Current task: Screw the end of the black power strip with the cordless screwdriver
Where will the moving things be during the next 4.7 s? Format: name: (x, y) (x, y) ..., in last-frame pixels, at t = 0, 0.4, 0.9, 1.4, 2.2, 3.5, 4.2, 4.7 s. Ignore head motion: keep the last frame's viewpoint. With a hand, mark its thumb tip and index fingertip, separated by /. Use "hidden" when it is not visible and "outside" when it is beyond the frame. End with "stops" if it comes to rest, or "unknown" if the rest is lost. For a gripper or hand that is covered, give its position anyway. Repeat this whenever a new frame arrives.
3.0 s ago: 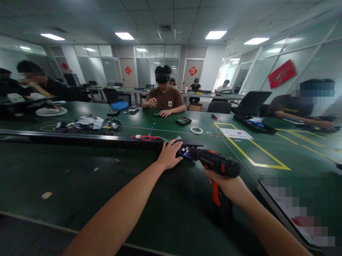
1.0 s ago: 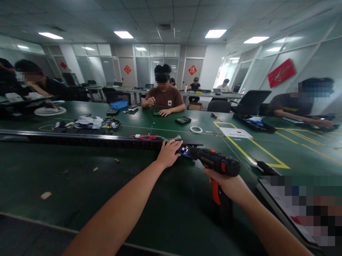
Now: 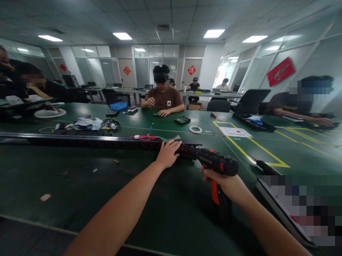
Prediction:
right hand: (204, 169)/(202, 171) (203, 170)/(204, 174) stops

